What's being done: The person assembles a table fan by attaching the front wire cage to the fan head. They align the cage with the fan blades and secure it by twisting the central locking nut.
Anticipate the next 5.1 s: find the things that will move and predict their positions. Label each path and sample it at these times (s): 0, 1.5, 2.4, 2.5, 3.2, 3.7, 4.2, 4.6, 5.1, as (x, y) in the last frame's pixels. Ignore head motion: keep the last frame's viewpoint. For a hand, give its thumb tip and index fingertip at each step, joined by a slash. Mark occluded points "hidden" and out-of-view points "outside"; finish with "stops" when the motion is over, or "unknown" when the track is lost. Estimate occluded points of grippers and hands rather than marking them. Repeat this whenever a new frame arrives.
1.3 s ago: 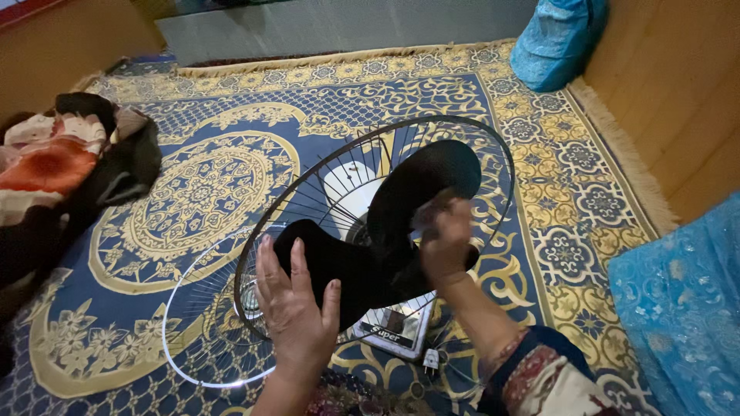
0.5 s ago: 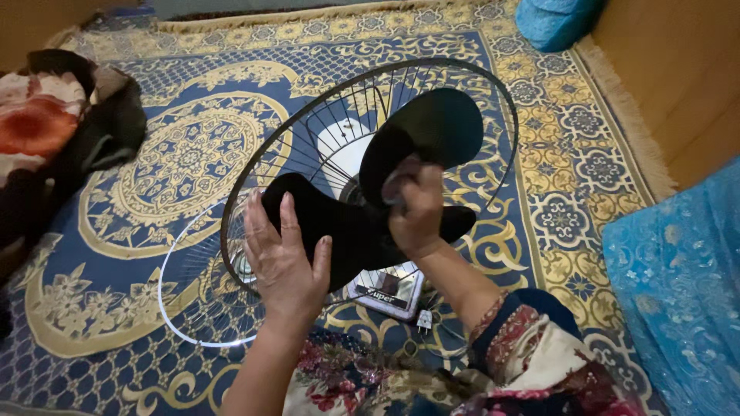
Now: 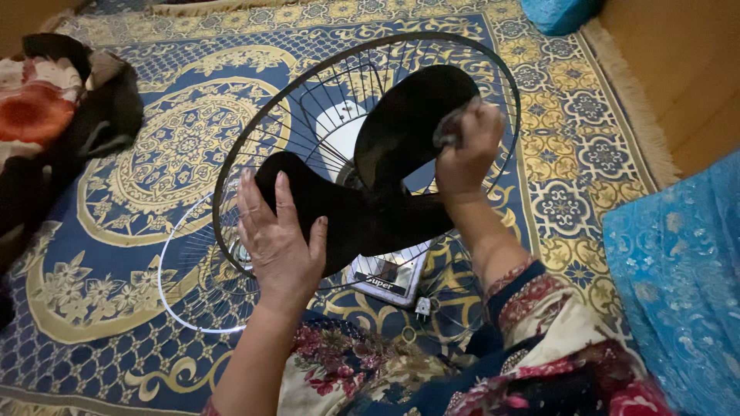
table fan with black blades: (370, 202) (366, 204) (372, 210) (371, 210) (372, 201) (380, 201) (384, 196) (374, 197) (380, 200)
small crumpled cleaning cloth: (452, 127) (436, 153) (417, 158) (397, 150) (395, 153) (442, 152) (456, 101) (400, 154) (458, 136)
left hand: (324, 217)/(278, 174) (325, 228)/(279, 180) (327, 236)/(282, 187) (328, 236)/(281, 186) (334, 232)/(287, 187) (332, 229)/(281, 183) stops
right hand: (452, 136)/(451, 127) (437, 156)/(440, 145) (419, 166)/(419, 159) (400, 168)/(394, 159) (398, 166)/(394, 160) (443, 154)/(445, 145) (455, 114)/(453, 107) (399, 179)/(397, 167) (464, 144)/(468, 126)

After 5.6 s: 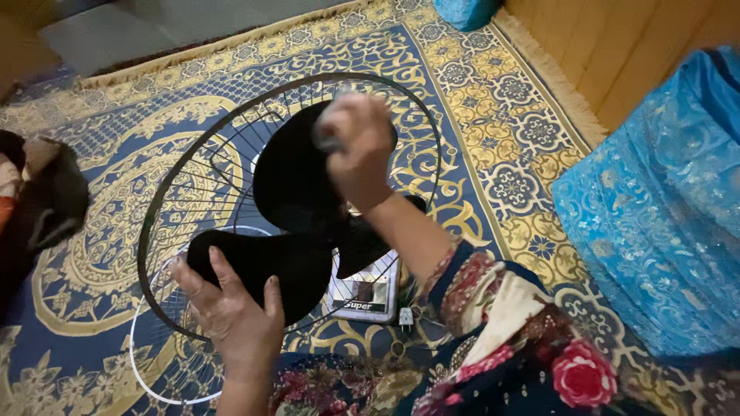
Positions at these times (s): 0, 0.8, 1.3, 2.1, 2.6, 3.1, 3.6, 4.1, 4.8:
table fan with black blades: (321, 235) (313, 235) (309, 235) (295, 208) (290, 181) (284, 190) stops
small crumpled cleaning cloth: (331, 127) (392, 109) (442, 122) (431, 124) (419, 129) (432, 175) (402, 233) (371, 293) (275, 323)
white plug with grey cord: (406, 317) (406, 317) (406, 317) (406, 317) (406, 317) (406, 317) hidden hidden (313, 297)
left hand: (274, 279)/(211, 250) (260, 312)/(206, 291) (130, 347)/(163, 304) (130, 273)/(175, 247) (133, 207)/(173, 191) (131, 258)/(152, 236) (296, 309)/(304, 294) (312, 302)/(324, 292) (250, 306)/(281, 284)
right hand: (344, 137)/(331, 131) (401, 115)/(396, 119) (448, 101)/(447, 93) (453, 91)/(441, 110) (439, 93)/(424, 107) (446, 152)/(436, 162) (404, 329)/(402, 312) (371, 312)/(370, 289) (297, 324)/(286, 320)

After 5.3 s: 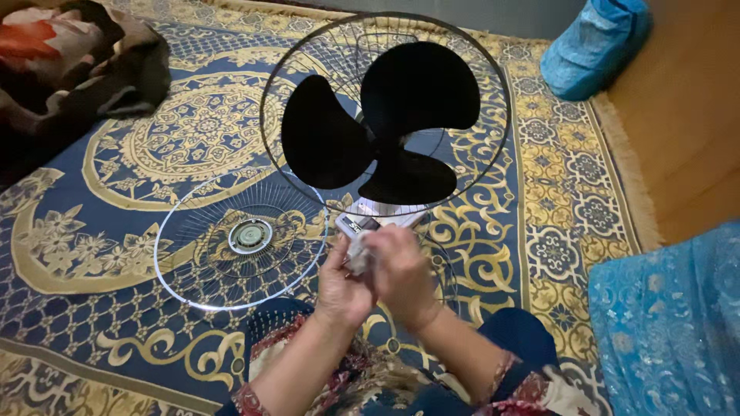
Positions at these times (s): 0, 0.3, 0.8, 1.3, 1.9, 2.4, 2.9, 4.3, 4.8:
small crumpled cleaning cloth: (361, 252) (384, 244) (382, 262) (370, 274) (396, 247) (413, 248) (401, 252) (399, 306) (444, 294)
white plug with grey cord: (354, 263) (365, 263) (365, 269) (368, 270) (372, 271) (364, 264) (255, 231) hidden (207, 282)
left hand: (340, 235)/(371, 231) (340, 236)/(372, 235) (355, 244)/(389, 241) (358, 250)/(397, 240) (353, 246)/(389, 237) (366, 247)/(386, 245) (249, 213)/(270, 224) (372, 278)/(368, 309) (154, 210)/(204, 260)
right hand: (374, 255)/(371, 245) (395, 250)/(391, 238) (393, 255)/(393, 249) (380, 276)/(378, 268) (405, 245)/(404, 239) (415, 257)/(414, 234) (394, 258)/(403, 259) (399, 322)/(410, 305) (444, 306)/(449, 291)

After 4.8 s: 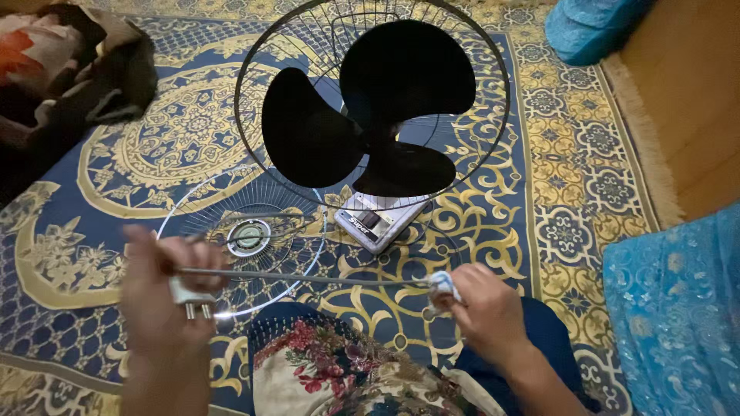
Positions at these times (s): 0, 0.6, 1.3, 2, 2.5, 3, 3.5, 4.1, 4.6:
round front wire cage: (247, 237) (247, 237) (247, 237) (247, 237) (247, 237) (247, 237) (236, 227) (218, 223) (56, 271)
small crumpled cleaning cloth: (442, 287) (567, 258) (394, 275) (470, 265) (437, 280) (417, 290) (406, 284) (410, 285) (416, 290)
white plug with grey cord: (191, 292) (26, 316) hidden hidden (389, 303) hidden hidden hidden hidden
left hand: (111, 227)/(172, 276) (4, 293)/(33, 316) (392, 294)/(379, 311) (358, 261)/(355, 293) (372, 300)/(363, 279) (196, 311)/(210, 313) (205, 297)/(230, 291) (183, 297)/(195, 290) outside
right hand: (443, 299)/(447, 283) (572, 266)/(578, 261) (399, 282)/(406, 270) (480, 270)/(475, 265) (445, 290)/(439, 282) (427, 292)/(423, 282) (417, 287)/(413, 275) (419, 286)/(415, 277) (427, 292)/(423, 276)

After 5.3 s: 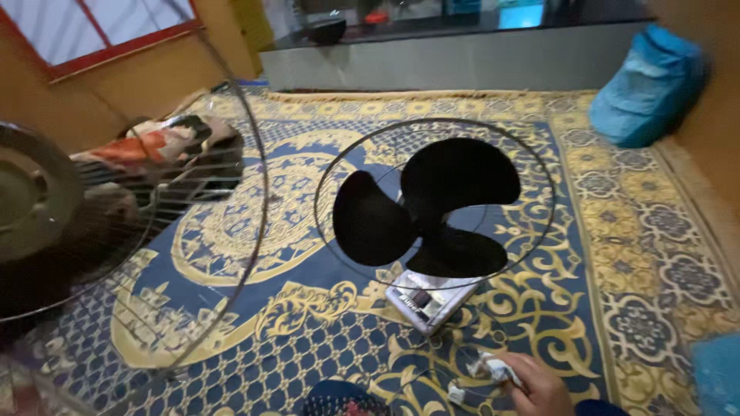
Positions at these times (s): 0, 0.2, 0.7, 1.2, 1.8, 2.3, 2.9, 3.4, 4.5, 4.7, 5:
round front wire cage: (23, 191) (68, 147) (372, 230) (368, 247) (382, 257) (395, 258) (448, 239) (562, 229) (571, 344) (558, 346) (491, 348)
small crumpled cleaning cloth: (495, 369) (515, 351) (635, 339) (599, 352) (642, 339) (642, 376) (568, 377) stops
left hand: (66, 391)/(81, 382) (93, 366)/(119, 355) (174, 344)/(210, 336) (187, 351)/(215, 342) (212, 347)/(237, 343) (220, 345)/(252, 336) (267, 317)/(295, 314) (330, 284)/(366, 286) (288, 310)/(311, 305) (301, 303)/(318, 296) (334, 296)/(354, 295)
right hand: (505, 380)/(500, 355) (530, 366)/(524, 343) (647, 357)/(645, 345) (583, 347)/(602, 336) (661, 320)/(652, 337) (701, 324)/(684, 334) (607, 386)/(592, 366) outside outside (735, 352)/outside (650, 307)/(667, 302)

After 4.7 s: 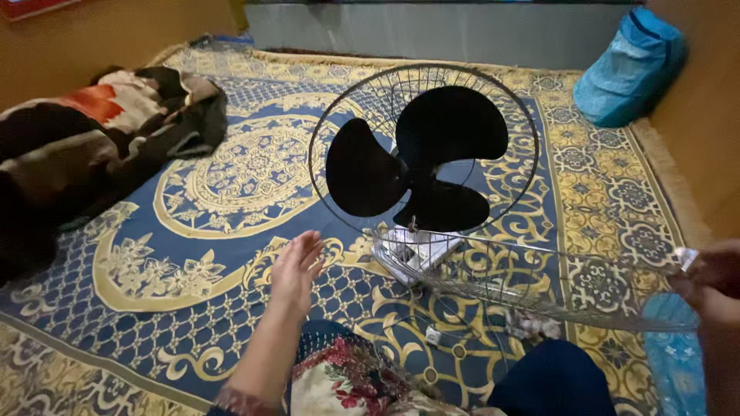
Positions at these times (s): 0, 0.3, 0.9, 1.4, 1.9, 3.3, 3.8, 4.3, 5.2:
round front wire cage: (526, 287) (469, 285) (441, 285) (451, 286) (461, 285) (449, 290) (438, 277) (434, 200) (418, 185)
left hand: (296, 241)/(312, 236) (326, 239)/(345, 239) (331, 227)/(339, 234) (350, 222)/(358, 226) (337, 209)/(368, 218) (329, 218)/(340, 225) (313, 239)/(336, 244) (284, 156)/(310, 157) (294, 137)/(310, 140)
right hand: (671, 284)/(695, 279) (609, 248)/(624, 243) (544, 236)/(537, 224) (474, 186)/(475, 173) (479, 176)/(482, 180) (577, 231)/(562, 223) (562, 248)/(546, 244) (583, 163)/(554, 161) (553, 153)/(535, 158)

